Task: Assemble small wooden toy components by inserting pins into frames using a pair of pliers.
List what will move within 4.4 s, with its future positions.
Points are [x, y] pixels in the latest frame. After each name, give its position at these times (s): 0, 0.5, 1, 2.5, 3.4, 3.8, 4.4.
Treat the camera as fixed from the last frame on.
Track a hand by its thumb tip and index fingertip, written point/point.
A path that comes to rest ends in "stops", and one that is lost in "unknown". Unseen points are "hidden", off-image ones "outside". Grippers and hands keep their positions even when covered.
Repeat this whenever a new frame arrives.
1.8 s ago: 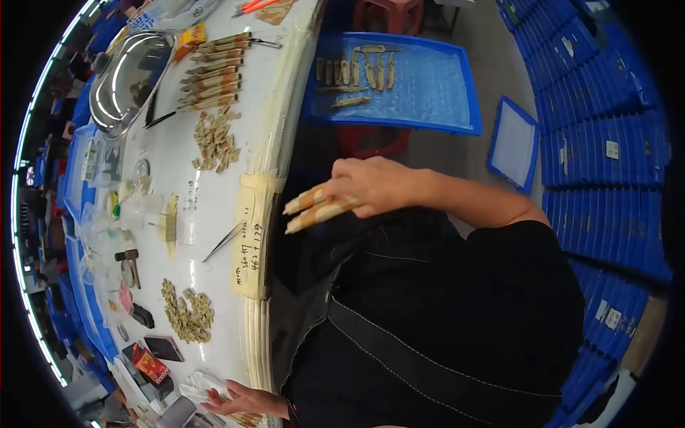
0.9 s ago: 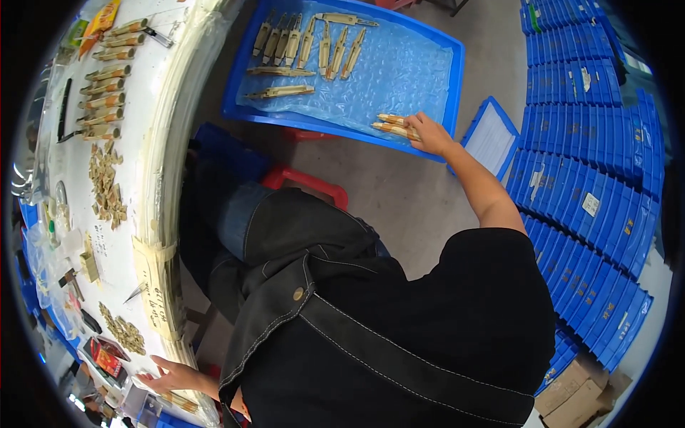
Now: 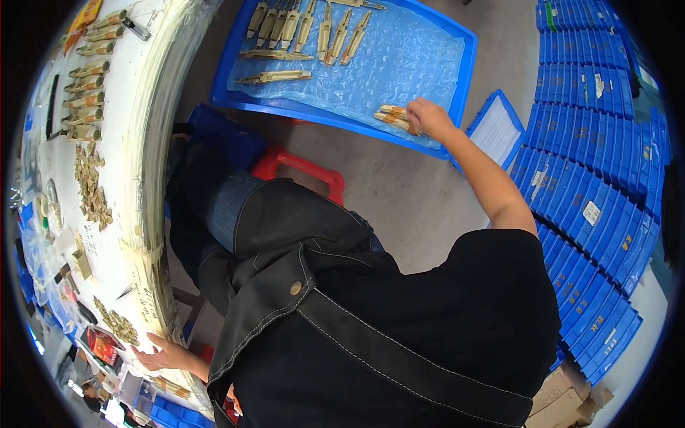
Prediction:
bunch of three tan camouflage toy bodies: [171, 386] [171, 386] [171, 386] [171, 386] [171, 386] [164, 378] [165, 373]
left hand: [145, 336]/[131, 345] [149, 332]/[136, 332] [149, 333]/[137, 327] [150, 331]/[142, 322] [169, 379]/[165, 384] [174, 374]/[174, 380] [172, 370]/[176, 377]
right hand: [412, 117]/[412, 112] [411, 128]/[412, 120] [412, 134]/[414, 128] [402, 120]/[407, 113] [374, 77]/[358, 64] [303, 107]/[285, 99] [261, 173]/[250, 171]

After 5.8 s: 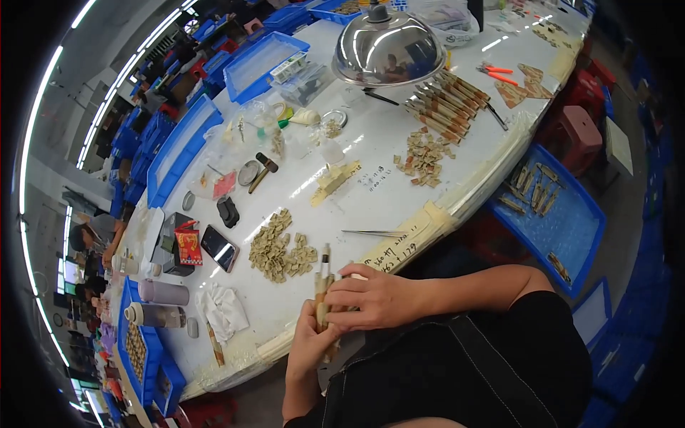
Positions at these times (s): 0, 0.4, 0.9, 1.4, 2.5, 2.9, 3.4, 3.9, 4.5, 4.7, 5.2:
bunch of three tan camouflage toy bodies: [323, 294] [395, 318] [436, 291] [481, 287] [559, 246] [558, 260] stops
left hand: [341, 320]/[329, 304] [403, 306]/[398, 308] [422, 273]/[427, 288] [477, 269]/[481, 287] [411, 264]/[411, 272] [406, 279]/[409, 285] [414, 279]/[417, 284] unknown
right hand: [357, 316]/[347, 310] [419, 308]/[409, 303] [466, 288]/[454, 274] [493, 297]/[498, 285] [559, 263]/[561, 257] [560, 274]/[561, 267] [558, 271]/[561, 265] [559, 267]/[562, 260] [560, 260]/[562, 253] [559, 262]/[561, 256] [556, 267]/[558, 262]

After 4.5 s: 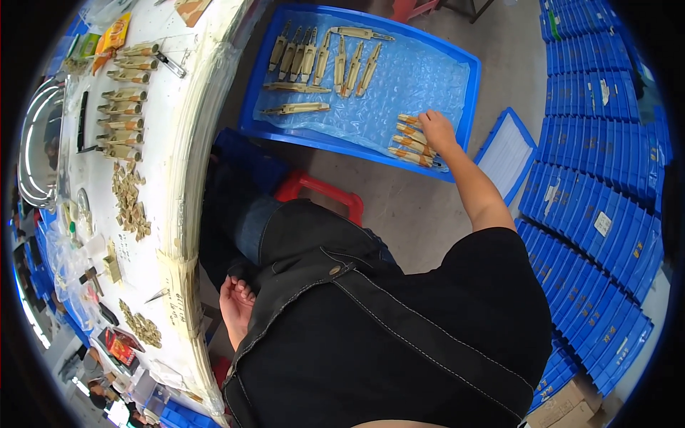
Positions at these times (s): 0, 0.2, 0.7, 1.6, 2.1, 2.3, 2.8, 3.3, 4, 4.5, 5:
tan camouflage toy body: [190, 396] [190, 396] [190, 396] [190, 396] [190, 396] [190, 396] [190, 396] [187, 384] [183, 404] [202, 343] [367, 138]
left hand: [228, 278]/[232, 282] [228, 278]/[233, 282] [230, 277]/[234, 281] [230, 281]/[234, 284] [230, 286]/[234, 290] [226, 291]/[231, 294] [203, 373]/[207, 367] [196, 389]/[196, 392] [197, 407]/[196, 408] [210, 357]/[196, 345] [168, 334]/[167, 327]
right hand: [423, 126]/[422, 117] [420, 131]/[420, 122] [421, 135]/[421, 129] [421, 130]/[422, 125] [422, 126]/[421, 116] [423, 122]/[421, 109] [432, 101]/[432, 88] [359, 109]/[354, 101] [241, 290]/[241, 286] [211, 346]/[192, 342] [374, 154]/[377, 134]

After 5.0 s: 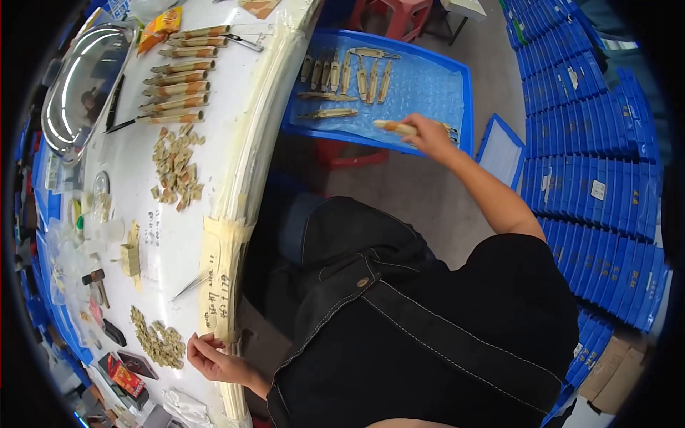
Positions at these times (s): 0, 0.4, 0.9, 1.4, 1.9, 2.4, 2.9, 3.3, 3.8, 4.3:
tan camouflage toy body: [399, 127] [431, 110] [428, 117] stops
left hand: [199, 338]/[197, 330] [199, 329]/[193, 327] [193, 325]/[191, 325] stops
right hand: [406, 140]/[406, 124] [438, 116]/[439, 107] [432, 118]/[431, 113] [433, 119]/[430, 117] [423, 143]/[421, 138] [420, 144]/[422, 140] [432, 138]/[434, 133] [432, 140]/[434, 135] [438, 130]/[436, 126] [442, 131]/[436, 125]

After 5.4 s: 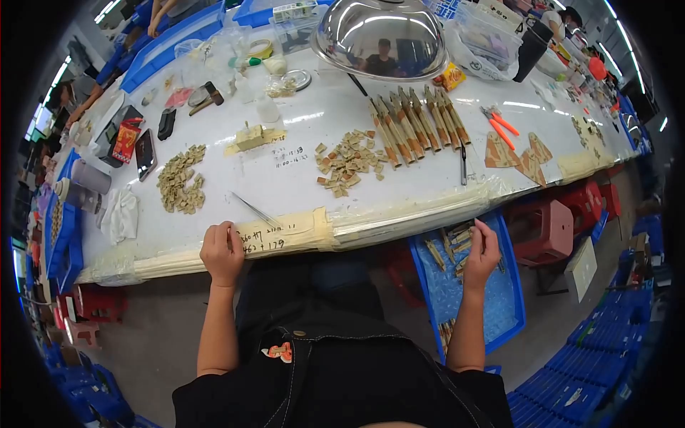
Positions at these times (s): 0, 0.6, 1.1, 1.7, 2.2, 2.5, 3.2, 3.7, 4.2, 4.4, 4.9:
tan camouflage toy body: [384, 137] [398, 132] [170, 154] [355, 150] [406, 128] [389, 139] stops
clear plastic bag of small parts: [223, 62] [223, 62] [223, 62] [223, 62] [223, 62] [223, 62] [203, 54] [98, 193] [181, 297] [230, 307] [266, 278]
left hand: [230, 231]/[232, 226] [167, 141]/[172, 134] [158, 130]/[172, 118] [153, 127]/[163, 120] [137, 137]/[158, 133] [186, 158]/[189, 149] [189, 42]/[186, 47] [85, 177]/[89, 174] [195, 329]/[191, 311] [224, 338]/[225, 319] [237, 312]/[258, 241]
right hand: [473, 235]/[474, 226] [410, 145]/[414, 144] [186, 160]/[186, 163] [376, 170]/[377, 171] [427, 146]/[432, 147] [413, 150]/[418, 148] [401, 195]/[401, 191] [175, 180]/[156, 167] [181, 303]/[183, 304] [177, 276]/[178, 273] [216, 251]/[216, 237]

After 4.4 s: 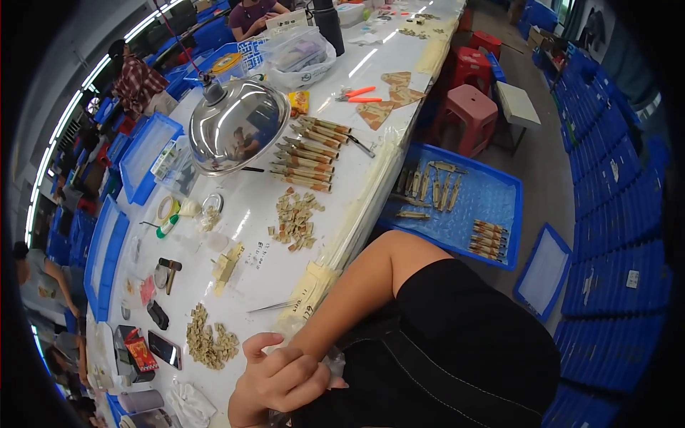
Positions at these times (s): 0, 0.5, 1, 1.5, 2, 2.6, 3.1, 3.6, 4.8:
tan camouflage toy body: [305, 182] [305, 182] [305, 182] [305, 182] [304, 187] [320, 187] [277, 308] [235, 359] [231, 386]
clear plastic bag of small parts: [316, 369] [319, 339] [359, 312] [393, 278] [394, 277] [389, 291] [359, 312] [293, 339] [225, 354]
left hand: [330, 386]/[316, 370] [325, 371]/[293, 323] [283, 197]/[284, 207] [287, 172]/[283, 179] [288, 173]/[286, 177] [305, 169]/[316, 175] [276, 297]/[292, 300] [231, 347]/[258, 337] [233, 359]/[260, 353]
right hand: [267, 392]/[266, 390] [275, 357]/[266, 350] [346, 333]/[333, 329] [368, 333]/[359, 333] [360, 336]/[352, 336] [367, 331]/[361, 330] [332, 336]/[321, 336] [277, 358]/[269, 362] [228, 342]/[217, 345]

